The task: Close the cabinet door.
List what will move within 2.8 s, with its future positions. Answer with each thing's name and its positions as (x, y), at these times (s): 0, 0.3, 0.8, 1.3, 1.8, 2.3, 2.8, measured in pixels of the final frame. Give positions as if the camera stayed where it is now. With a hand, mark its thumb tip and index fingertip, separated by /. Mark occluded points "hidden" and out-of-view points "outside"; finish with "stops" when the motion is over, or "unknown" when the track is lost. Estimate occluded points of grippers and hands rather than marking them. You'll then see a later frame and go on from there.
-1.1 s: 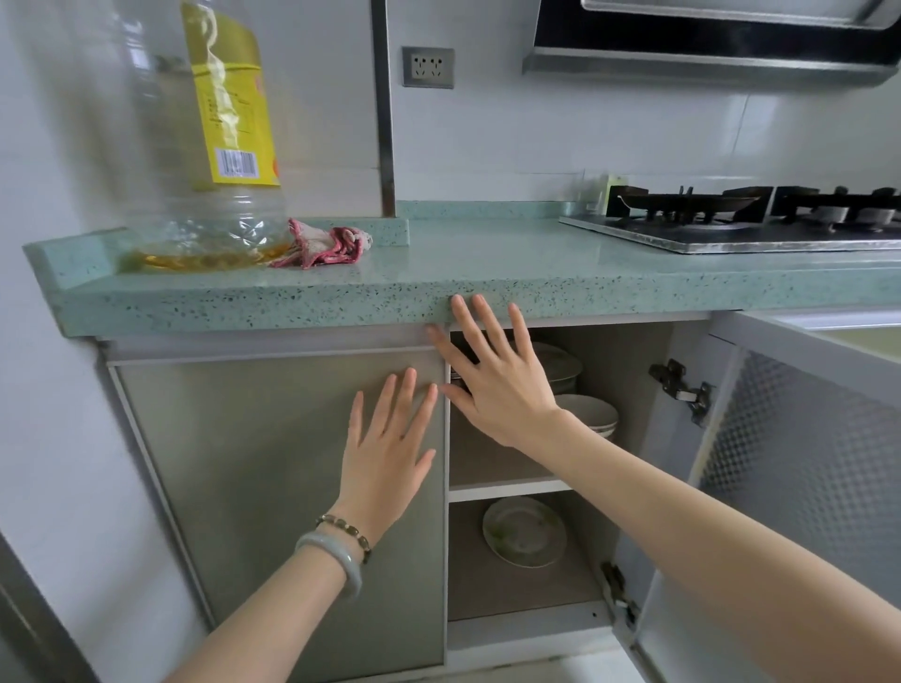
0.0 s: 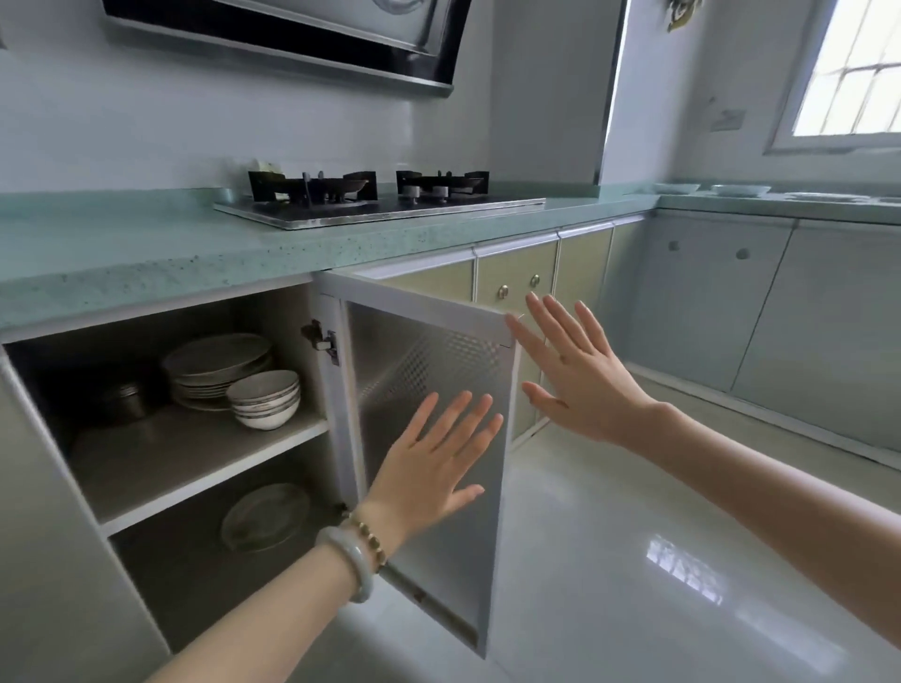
olive green cabinet door: (418, 444) (426, 447) (404, 458) (304, 491) (263, 467) (263, 454) (264, 452)
left hand: (475, 492)/(484, 410) (514, 481)/(529, 412) (454, 508)/(476, 444) (234, 586)/(236, 510) (106, 541)/(77, 467) (93, 508)/(60, 439) (93, 506)/(62, 443)
right hand: (527, 382)/(513, 313) (558, 391)/(524, 318) (522, 402)/(476, 342) (240, 459)/(173, 406) (112, 430)/(39, 370) (92, 414)/(41, 352) (77, 417)/(47, 357)

